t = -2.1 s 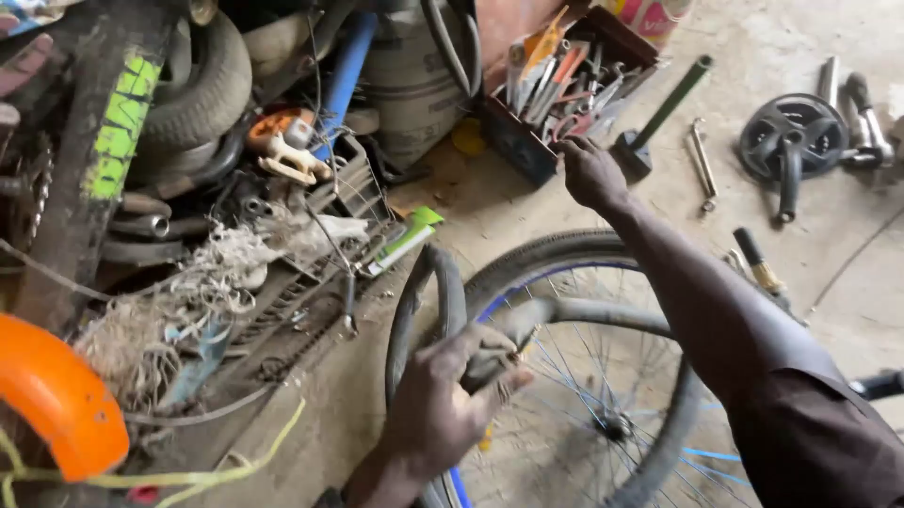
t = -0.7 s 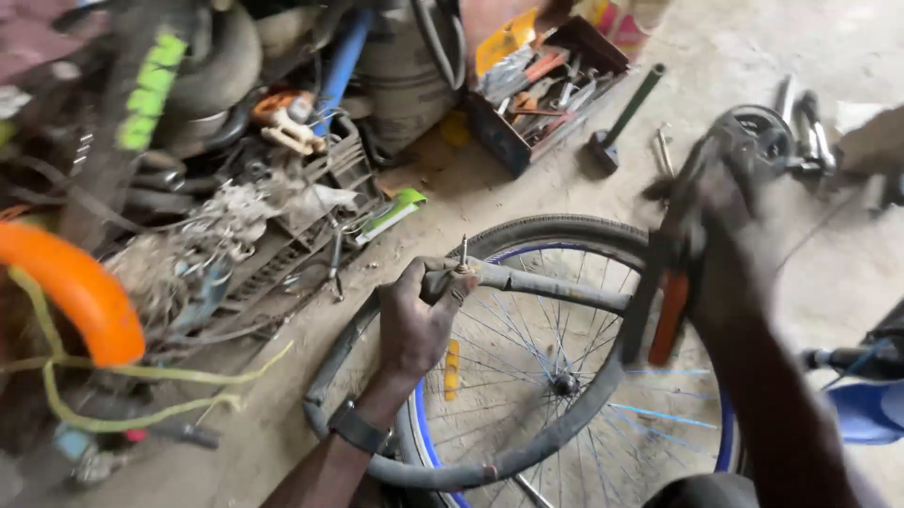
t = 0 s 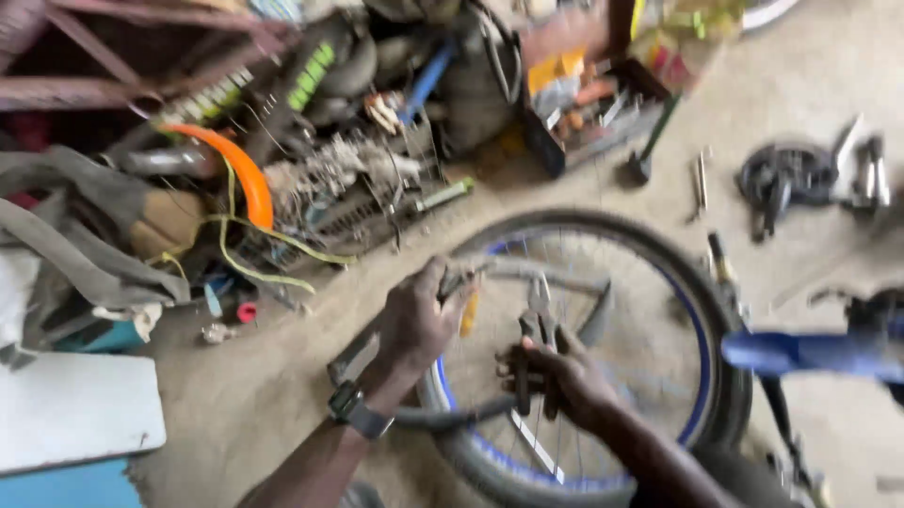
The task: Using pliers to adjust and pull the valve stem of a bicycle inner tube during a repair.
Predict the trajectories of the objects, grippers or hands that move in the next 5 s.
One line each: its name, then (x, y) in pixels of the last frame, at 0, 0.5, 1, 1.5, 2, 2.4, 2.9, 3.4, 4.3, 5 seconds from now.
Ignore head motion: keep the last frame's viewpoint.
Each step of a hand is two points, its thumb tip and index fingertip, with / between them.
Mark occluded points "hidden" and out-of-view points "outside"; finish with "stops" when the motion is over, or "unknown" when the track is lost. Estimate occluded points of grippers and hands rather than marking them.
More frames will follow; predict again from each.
grey bicycle inner tube: (480, 271) (497, 293) (469, 311) (495, 312) (509, 350) (513, 363) (515, 365) (451, 362) (450, 378) (459, 368)
pliers with orange and black handles: (537, 343) (546, 403) (523, 386) (492, 400) (487, 406) (485, 406) (484, 426) (491, 449) (509, 465) (516, 455)
left hand: (474, 288)/(455, 281) (491, 307)/(481, 286) (480, 315)/(468, 293) (476, 325)/(476, 312) (468, 334)/(472, 319) (473, 341)/(475, 324) (472, 347)/(481, 333) (471, 370)/(480, 357) (471, 395)/(481, 371) (485, 372)/(489, 359)
right hand: (528, 342)/(527, 328) (538, 425)/(521, 406) (538, 444)/(532, 419) (507, 454)/(494, 447) (503, 464)/(468, 424) (503, 473)/(462, 416) (492, 505)/(492, 479) outside/(513, 507) outside outside/(505, 497)

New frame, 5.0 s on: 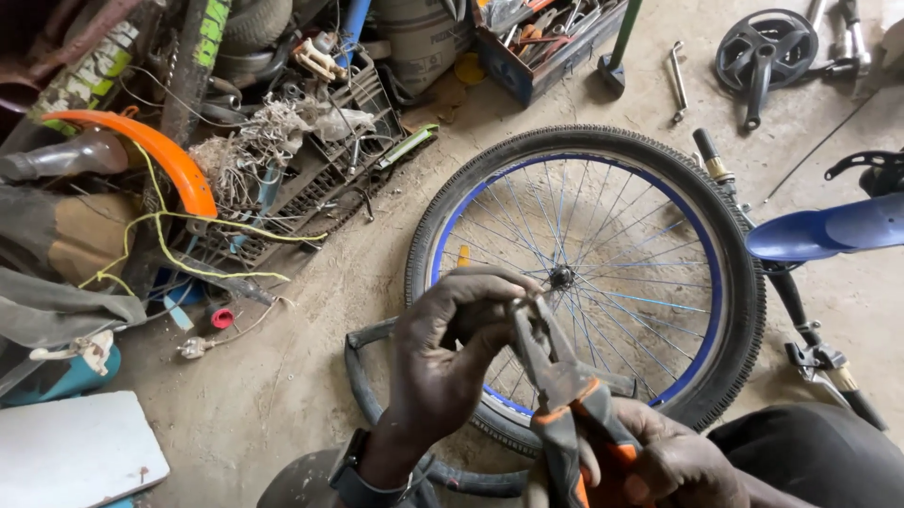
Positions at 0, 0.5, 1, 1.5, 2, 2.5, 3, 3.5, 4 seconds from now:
grey bicycle inner tube: (483, 319) (490, 315) (508, 329) (541, 341) (539, 277) (531, 317) (447, 244) (461, 251) (463, 250)
pliers with orange and black handles: (569, 405) (596, 354) (594, 349) (621, 293) (617, 251) (606, 267) (558, 303) (546, 319) (544, 323)
left hand: (517, 316)/(517, 300) (512, 312)/(474, 274) (525, 324)/(481, 273) (571, 348)/(555, 309) (569, 300)/(512, 284) (538, 277)/(540, 310) (470, 261)/(468, 238) (495, 277)/(479, 270) (499, 280)/(480, 271)
right hand: (632, 497)/(567, 456) (652, 419)/(603, 406) (607, 383)/(592, 363) (594, 347)/(590, 320) (587, 254)/(597, 276) (566, 284)/(570, 278) (553, 342)/(533, 320) (540, 358)/(516, 334) (545, 365)/(522, 354)

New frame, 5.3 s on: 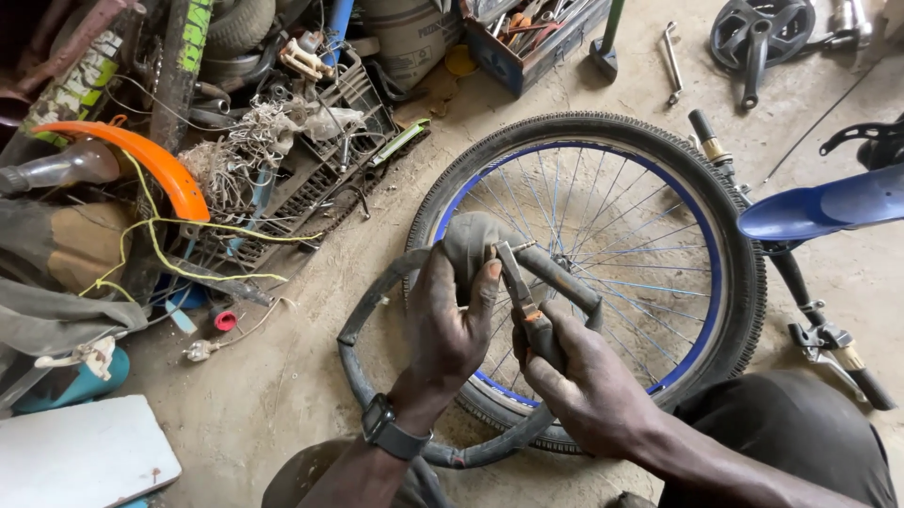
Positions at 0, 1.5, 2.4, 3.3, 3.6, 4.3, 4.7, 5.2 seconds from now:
grey bicycle inner tube: (472, 240) (443, 240) (459, 254) (470, 315) (463, 284) (448, 253) (461, 308) (468, 328)
pliers with orange and black handles: (531, 315) (518, 301) (529, 332) (522, 282) (540, 300) (536, 319) (549, 314) (556, 309)
left hand: (494, 269)/(477, 238) (440, 257)/(450, 243) (486, 286)/(457, 271) (461, 255)/(488, 260) (451, 245)/(470, 249) (491, 283)/(471, 256) (430, 256)/(467, 242) (433, 262)/(460, 242)
right hand: (534, 363)/(526, 360) (519, 337)/(511, 321) (533, 378)/(528, 381) (527, 300)/(541, 300) (530, 329)/(533, 316) (539, 351)/(534, 361) (547, 340)/(554, 325) (555, 335)/(565, 338)

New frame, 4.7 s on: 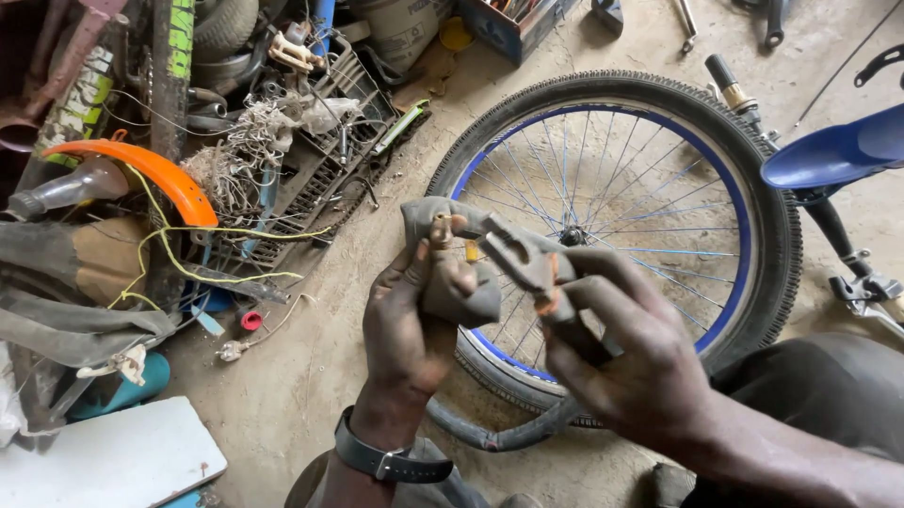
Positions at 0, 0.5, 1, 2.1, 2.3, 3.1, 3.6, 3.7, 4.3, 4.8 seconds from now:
grey bicycle inner tube: (459, 294) (468, 313) (440, 230) (499, 245) (501, 241) (487, 243) (472, 242) (475, 242) (490, 244) (482, 238)
pliers with orange and black handles: (548, 294) (554, 288) (544, 301) (556, 237) (560, 222) (548, 225) (542, 225) (541, 230) (553, 220) (542, 226)
left hand: (422, 243)/(460, 224) (424, 248)/(453, 225) (442, 252)/(458, 220) (524, 278)/(510, 281) (523, 270)/(521, 261) (509, 274)/(510, 255) (498, 272)/(496, 249) (500, 273)/(499, 262) (512, 278)/(511, 251) (506, 269)/(507, 252)
right hand: (547, 321)/(554, 304) (556, 314)/(567, 317) (542, 343)/(522, 327) (544, 264)/(547, 285) (540, 272)/(546, 260) (531, 271)/(535, 260) (526, 265)/(515, 249) (526, 263)/(526, 264) (534, 275)/(537, 262) (526, 264)/(527, 260)

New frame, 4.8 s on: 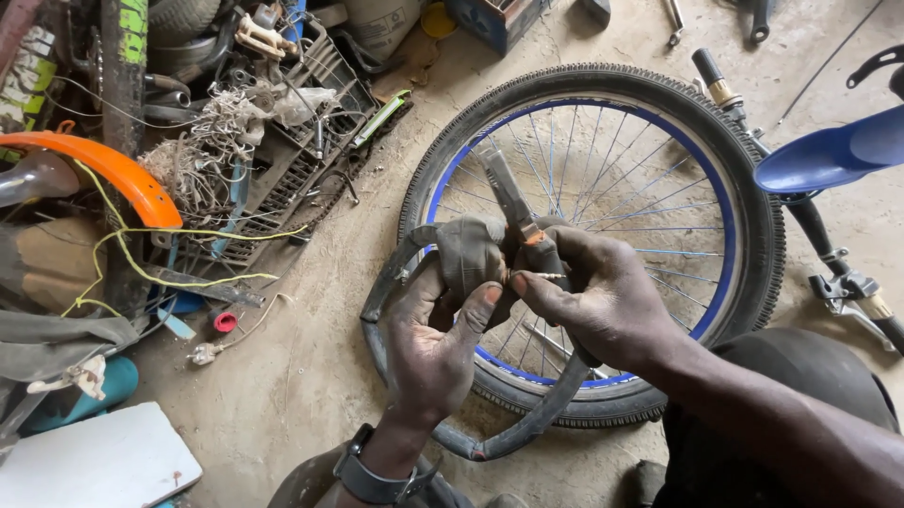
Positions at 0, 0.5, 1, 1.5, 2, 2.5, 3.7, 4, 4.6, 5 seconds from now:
grey bicycle inner tube: (466, 251) (460, 252) (468, 256) (455, 264) (455, 265) (389, 239) (426, 207) (439, 200) (440, 193) (430, 195)
pliers with orange and black handles: (530, 236) (537, 224) (537, 227) (521, 238) (534, 224) (584, 243) (510, 371) stops
left hand: (493, 286)/(494, 266) (488, 288)/(484, 272) (486, 280)/(487, 273) (478, 286)/(479, 278) (474, 291)/(473, 289) (277, 191)/(269, 181) (473, 236)/(469, 242) (487, 232)/(479, 233) (496, 209)/(495, 223) (481, 208)/(477, 217)
right hand: (514, 279)/(514, 273) (515, 287)/(507, 256) (516, 282)/(519, 270) (495, 280)/(503, 292) (496, 289)/(502, 267) (574, 261)/(601, 274) (507, 231)/(504, 235) (522, 220)/(518, 218) (516, 227)/(515, 193) (518, 217)/(512, 195)

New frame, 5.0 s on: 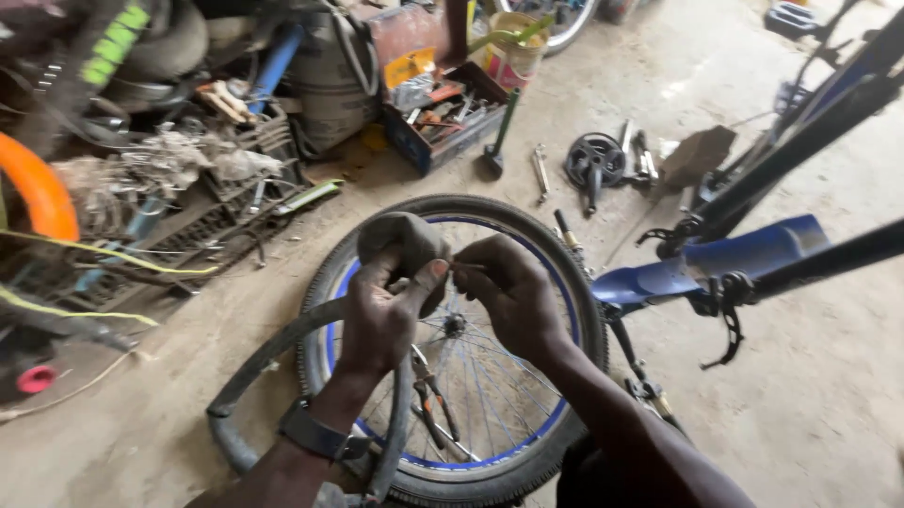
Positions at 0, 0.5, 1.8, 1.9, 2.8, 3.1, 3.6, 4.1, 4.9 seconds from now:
left hand: (444, 256)/(437, 263) (440, 272)/(439, 254) (440, 270)/(441, 262) (444, 272)/(443, 262) (447, 269)/(446, 260) (458, 256)/(450, 268) (450, 265)/(438, 272) (441, 265)/(431, 269) (419, 262)/(420, 266)
right hand: (462, 271)/(460, 256) (454, 280)/(454, 278) (460, 286)/(472, 256) (469, 264)/(474, 288) (463, 276)/(469, 271) (468, 272)/(463, 256) (475, 263)/(455, 266) (480, 263)/(456, 265) (470, 266)/(454, 248)

